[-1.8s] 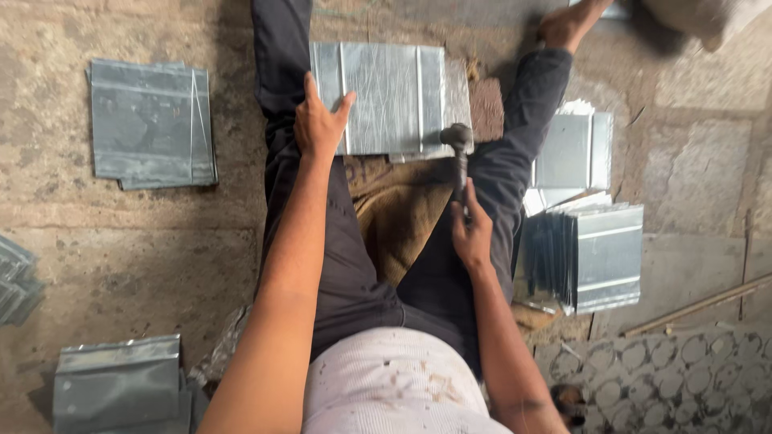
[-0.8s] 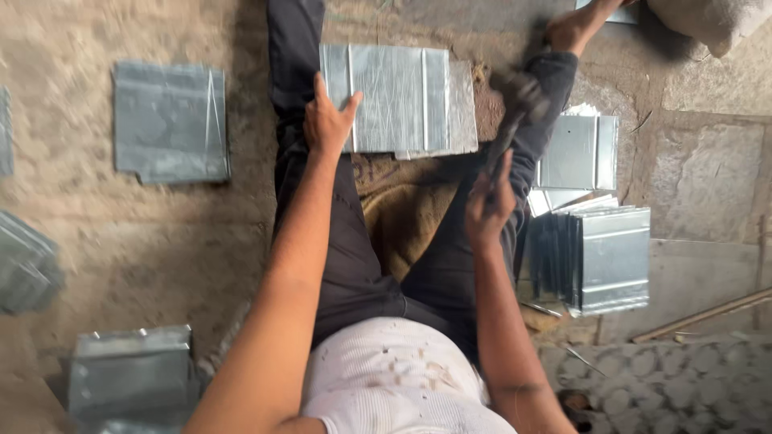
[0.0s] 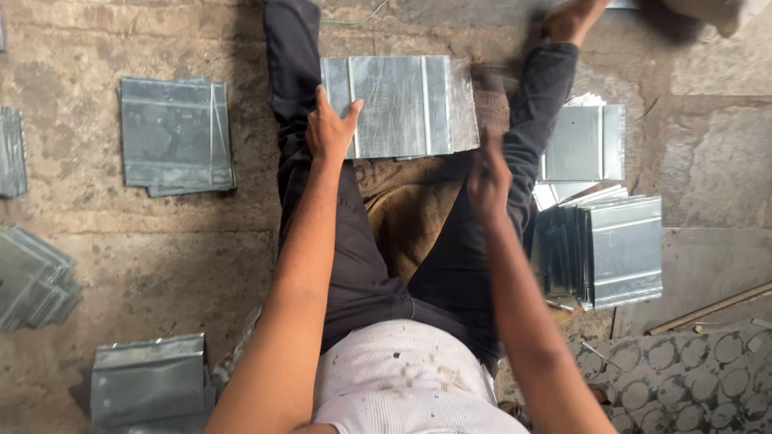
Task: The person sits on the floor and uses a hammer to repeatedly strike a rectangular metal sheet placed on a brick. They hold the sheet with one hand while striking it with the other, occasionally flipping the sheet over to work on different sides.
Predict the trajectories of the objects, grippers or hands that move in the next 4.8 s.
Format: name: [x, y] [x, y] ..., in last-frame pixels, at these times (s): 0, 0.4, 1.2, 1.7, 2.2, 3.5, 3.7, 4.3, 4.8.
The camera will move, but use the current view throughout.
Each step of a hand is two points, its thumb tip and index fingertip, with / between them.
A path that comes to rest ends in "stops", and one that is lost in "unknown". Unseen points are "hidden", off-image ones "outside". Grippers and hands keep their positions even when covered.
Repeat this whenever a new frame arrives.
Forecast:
ball-peen hammer: [492, 121] [459, 120] [482, 140] [500, 118] [497, 122] [446, 170] [450, 171] [444, 169] [607, 263]
ribbed rectangular metal sheet: [386, 107] [383, 110] [386, 118] [388, 117] [392, 122] [395, 99] stops
left hand: [360, 108]/[317, 92] [358, 107]/[315, 92] [361, 114]/[318, 98] [362, 115]/[320, 102] [364, 117]/[323, 102] [367, 93]/[329, 85] [370, 90]/[331, 80] [372, 108]/[345, 92] [374, 110]/[344, 97]
right hand: [476, 155]/[490, 134] [464, 152]/[473, 126] [485, 176]/[502, 147] [488, 172]/[505, 143] [489, 163]/[498, 135] [454, 197]/[449, 217] [454, 201]/[444, 223] [440, 209]/[444, 219] [537, 229]/[518, 217]

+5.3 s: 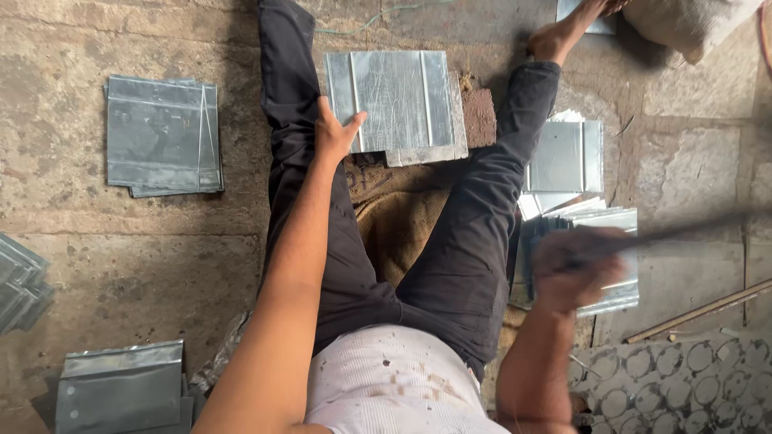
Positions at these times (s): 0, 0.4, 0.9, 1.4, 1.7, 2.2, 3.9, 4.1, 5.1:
ball-peen hammer: [675, 234] [461, 175] [699, 350] [694, 222] [643, 305] [746, 293] [705, 307] [464, 160] [737, 244]
ribbed rectangular metal sheet: [388, 101] [390, 95] [396, 103] [396, 97] [394, 96] [398, 99] [398, 106] [395, 111] [400, 113]
left hand: [364, 113]/[333, 101] [368, 110]/[332, 90] [370, 116]/[335, 100] [369, 114]/[332, 95] [367, 113]/[336, 97] [370, 112]/[336, 97] [369, 120]/[335, 104] [371, 119]/[332, 97] [377, 123]/[333, 103]
right hand: [612, 262]/[575, 236] [465, 201]/[459, 216] [537, 217]/[527, 212] [637, 253]/[634, 222] [557, 219]/[544, 208] [721, 280]/[723, 276] [632, 273]/[643, 237] [473, 196]/[471, 199] [678, 250]/[654, 216]

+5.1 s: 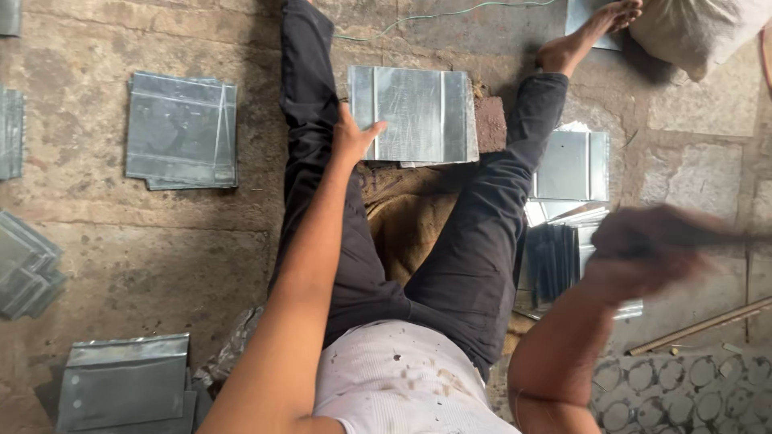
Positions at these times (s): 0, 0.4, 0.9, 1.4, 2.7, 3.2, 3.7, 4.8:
ball-peen hammer: [730, 239] [468, 149] [705, 318] [639, 177] [465, 142] [712, 263] [659, 150] [509, 180]
ribbed rectangular metal sheet: [408, 115] [407, 112] [409, 124] [406, 122] [404, 123] [407, 124] [407, 125] [403, 130]
left hand: [385, 124]/[343, 103] [383, 122]/[342, 102] [383, 135]/[354, 125] [381, 134]/[353, 125] [381, 135]/[343, 116] [381, 134]/[352, 126] [380, 137]/[352, 130] [376, 136]/[346, 128]
right hand: [674, 245]/[653, 214] [477, 187]/[468, 197] [684, 305]/[692, 253] [627, 199]/[622, 187] [473, 181]/[468, 191] [669, 241]/[675, 192] [618, 181]/[625, 156] [507, 186]/[506, 172]

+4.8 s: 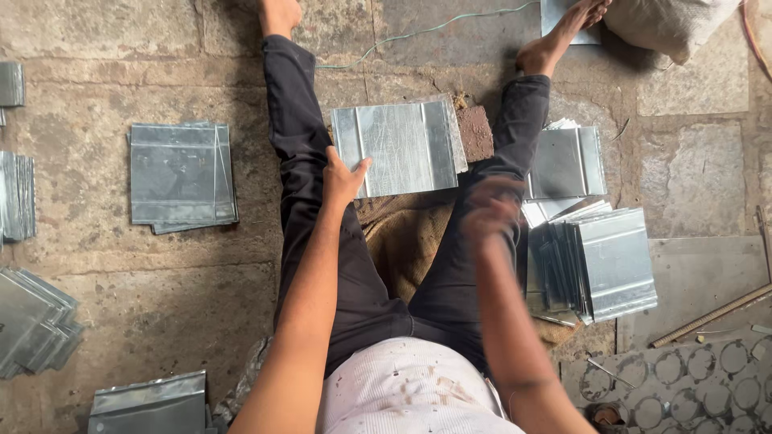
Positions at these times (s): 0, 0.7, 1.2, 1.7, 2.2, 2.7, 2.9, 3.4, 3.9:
ball-peen hammer: [497, 187] [555, 197] [632, 110] [449, 130] [625, 237] [526, 102] [515, 147] [493, 147] [460, 181]
ribbed rectangular metal sheet: [394, 149] [399, 144] [392, 149] [392, 156] [394, 156] [389, 146] [389, 149] [385, 143] [368, 132]
left hand: [368, 159]/[340, 154] [373, 158]/[339, 144] [368, 159]/[342, 154] [365, 162]/[336, 153] [369, 164]/[339, 154] [364, 159]/[335, 154] [364, 160]/[337, 156] [350, 153]/[325, 147] [371, 189]/[359, 193]
right hand: [494, 192]/[494, 179] [516, 196]/[510, 184] [591, 159]/[557, 157] [464, 169]/[456, 187] [555, 216]/[555, 180] [517, 162]/[494, 175] [493, 187]/[476, 190] [481, 196]/[471, 211] [448, 212]/[451, 219]

